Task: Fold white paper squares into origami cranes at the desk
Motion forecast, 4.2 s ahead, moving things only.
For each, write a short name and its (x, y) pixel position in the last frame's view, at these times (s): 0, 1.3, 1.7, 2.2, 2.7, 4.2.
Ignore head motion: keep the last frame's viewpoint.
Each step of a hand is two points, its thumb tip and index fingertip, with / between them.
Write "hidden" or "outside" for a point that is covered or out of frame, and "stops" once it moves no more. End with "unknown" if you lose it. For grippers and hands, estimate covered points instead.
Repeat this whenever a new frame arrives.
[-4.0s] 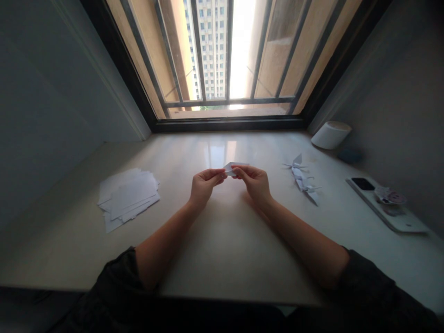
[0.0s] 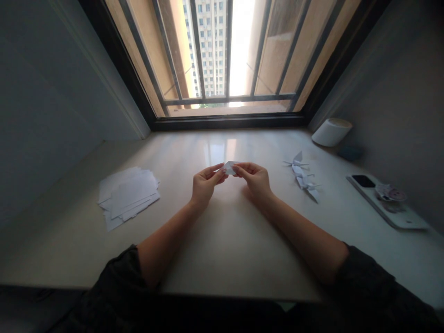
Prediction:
left hand: (226, 170)/(223, 164) (229, 173)/(226, 166) (229, 173)/(227, 166) (230, 173)/(227, 166) (229, 173)/(228, 168) (225, 172)/(213, 157)
right hand: (234, 167)/(235, 166) (234, 169)/(240, 171) (237, 166)/(240, 168) (234, 170)/(247, 169) (237, 167)/(244, 165) (226, 178)/(226, 171)

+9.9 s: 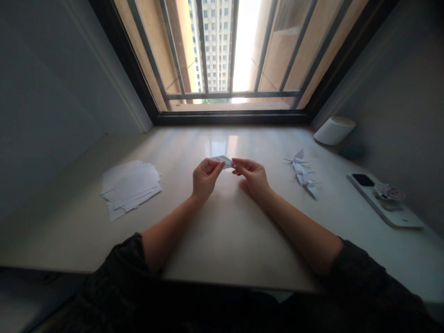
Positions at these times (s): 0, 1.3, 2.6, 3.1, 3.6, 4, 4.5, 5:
partly folded white origami paper: (224, 161) (225, 162) (221, 164) (220, 168) (221, 168) (234, 149) (254, 129) (225, 150)
left hand: (225, 164)/(221, 166) (227, 166)/(221, 167) (224, 164)/(206, 163) (225, 167)/(213, 163) (225, 167)/(218, 158) (283, 234)/(277, 235) (299, 298)/(302, 294) (395, 296)/(339, 274)
right hand: (234, 166)/(233, 160) (232, 166)/(233, 162) (232, 167)/(230, 159) (229, 168)/(227, 164) (226, 170)/(225, 166) (236, 151)/(236, 152) (252, 136)/(250, 134) (232, 154)/(230, 151)

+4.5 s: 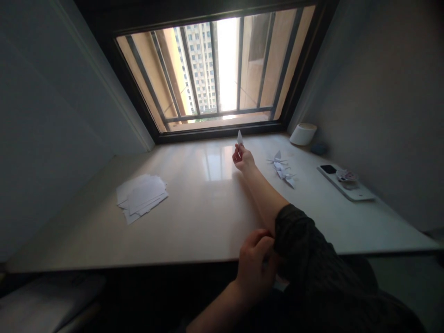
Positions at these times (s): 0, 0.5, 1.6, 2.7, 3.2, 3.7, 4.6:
partly folded white origami paper: (239, 140) (218, 158) (222, 158) hidden (213, 165) (204, 159) (211, 168)
left hand: (280, 257)/(282, 254) (325, 231)/(299, 230) (279, 296)/(281, 285) unknown
right hand: (238, 145)/(237, 144) (224, 161)/(222, 159) (226, 160)/(225, 159) (216, 170)/(218, 165) (151, 249)/(158, 228) (174, 281)/(173, 244) (219, 161)/(218, 159)

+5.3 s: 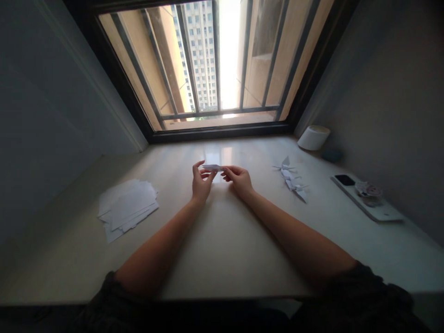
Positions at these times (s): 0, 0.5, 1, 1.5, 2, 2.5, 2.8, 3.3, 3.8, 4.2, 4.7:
left hand: (217, 171)/(206, 163) (219, 172)/(219, 169) (218, 170)/(218, 170) (218, 170)/(218, 169) (218, 171)/(218, 170) stops
right hand: (224, 168)/(222, 169) (223, 170)/(222, 170) (222, 171)/(223, 170) (223, 171)/(224, 168) (223, 171)/(224, 167) (223, 172)/(223, 168) (224, 171)/(224, 168) (224, 170)/(224, 168) (224, 171)/(223, 168) (219, 175)/(222, 173) (218, 176)/(226, 177)

